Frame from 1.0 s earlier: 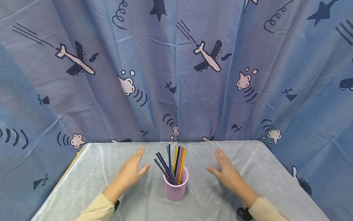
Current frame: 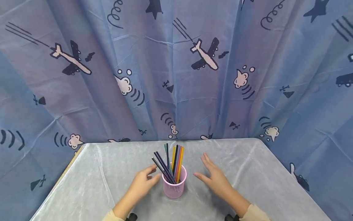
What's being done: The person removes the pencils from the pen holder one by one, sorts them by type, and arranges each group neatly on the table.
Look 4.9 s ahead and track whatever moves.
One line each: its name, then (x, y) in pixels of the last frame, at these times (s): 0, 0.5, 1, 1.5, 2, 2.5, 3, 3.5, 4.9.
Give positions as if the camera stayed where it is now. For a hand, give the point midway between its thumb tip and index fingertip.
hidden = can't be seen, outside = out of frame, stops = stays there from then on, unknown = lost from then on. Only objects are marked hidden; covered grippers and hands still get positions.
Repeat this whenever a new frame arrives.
yellow pencil with blue eraser: (180, 166) (180, 166) (180, 166) (180, 166) (180, 166) (180, 166) (182, 165) (185, 160) (203, 154)
right hand: (203, 163) (197, 165) (194, 165) (191, 161) (189, 156) (186, 156) (189, 153) (192, 149) (210, 143)

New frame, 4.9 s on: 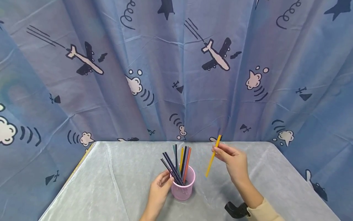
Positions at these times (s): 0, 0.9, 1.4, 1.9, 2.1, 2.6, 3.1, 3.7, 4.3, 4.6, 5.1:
yellow pencil with blue eraser: (213, 157) (211, 172) (209, 179) (208, 183) (208, 185) (207, 188) stops
right hand: (220, 145) (217, 157) (213, 163) (211, 169) (211, 170) (210, 174) stops

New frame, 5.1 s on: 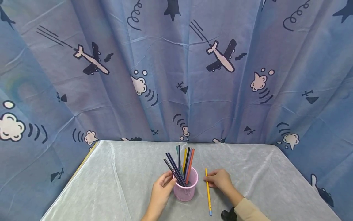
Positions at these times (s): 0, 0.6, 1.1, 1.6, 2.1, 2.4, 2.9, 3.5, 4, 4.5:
right hand: (211, 178) (211, 178) (212, 177) (211, 167) (206, 162) (204, 159) (200, 157) stops

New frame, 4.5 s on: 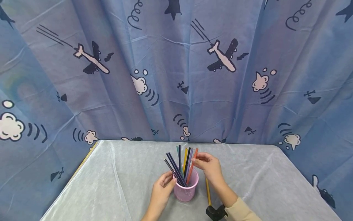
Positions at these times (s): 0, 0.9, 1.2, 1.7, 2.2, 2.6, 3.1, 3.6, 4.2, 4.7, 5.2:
coral pencil with yellow eraser: (192, 168) (195, 165) (198, 162) (204, 160) (214, 158) (221, 161) (223, 165) (223, 169) (221, 175) (219, 181) (218, 186)
right hand: (200, 157) (203, 153) (206, 151) (213, 148) (222, 147) (229, 148) (230, 150) (229, 153) (227, 159) (223, 165) (222, 171)

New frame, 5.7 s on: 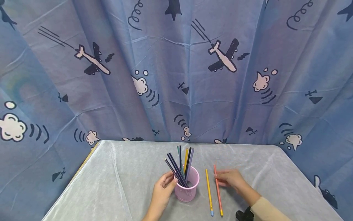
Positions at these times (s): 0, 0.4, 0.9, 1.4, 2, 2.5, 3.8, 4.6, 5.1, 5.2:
right hand: (220, 175) (219, 177) (218, 177) (218, 178) (218, 178) (216, 170) (203, 159) (198, 157) stops

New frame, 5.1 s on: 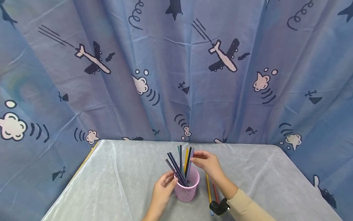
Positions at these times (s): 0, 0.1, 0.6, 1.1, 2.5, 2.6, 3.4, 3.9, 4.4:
lavender pencil with pink eraser: (190, 166) (190, 166) (190, 166) (192, 165) (204, 156) (205, 155) (218, 156) (224, 163) (227, 168)
right hand: (198, 155) (198, 155) (197, 156) (200, 153) (214, 143) (214, 142) (227, 142) (230, 146) (232, 149)

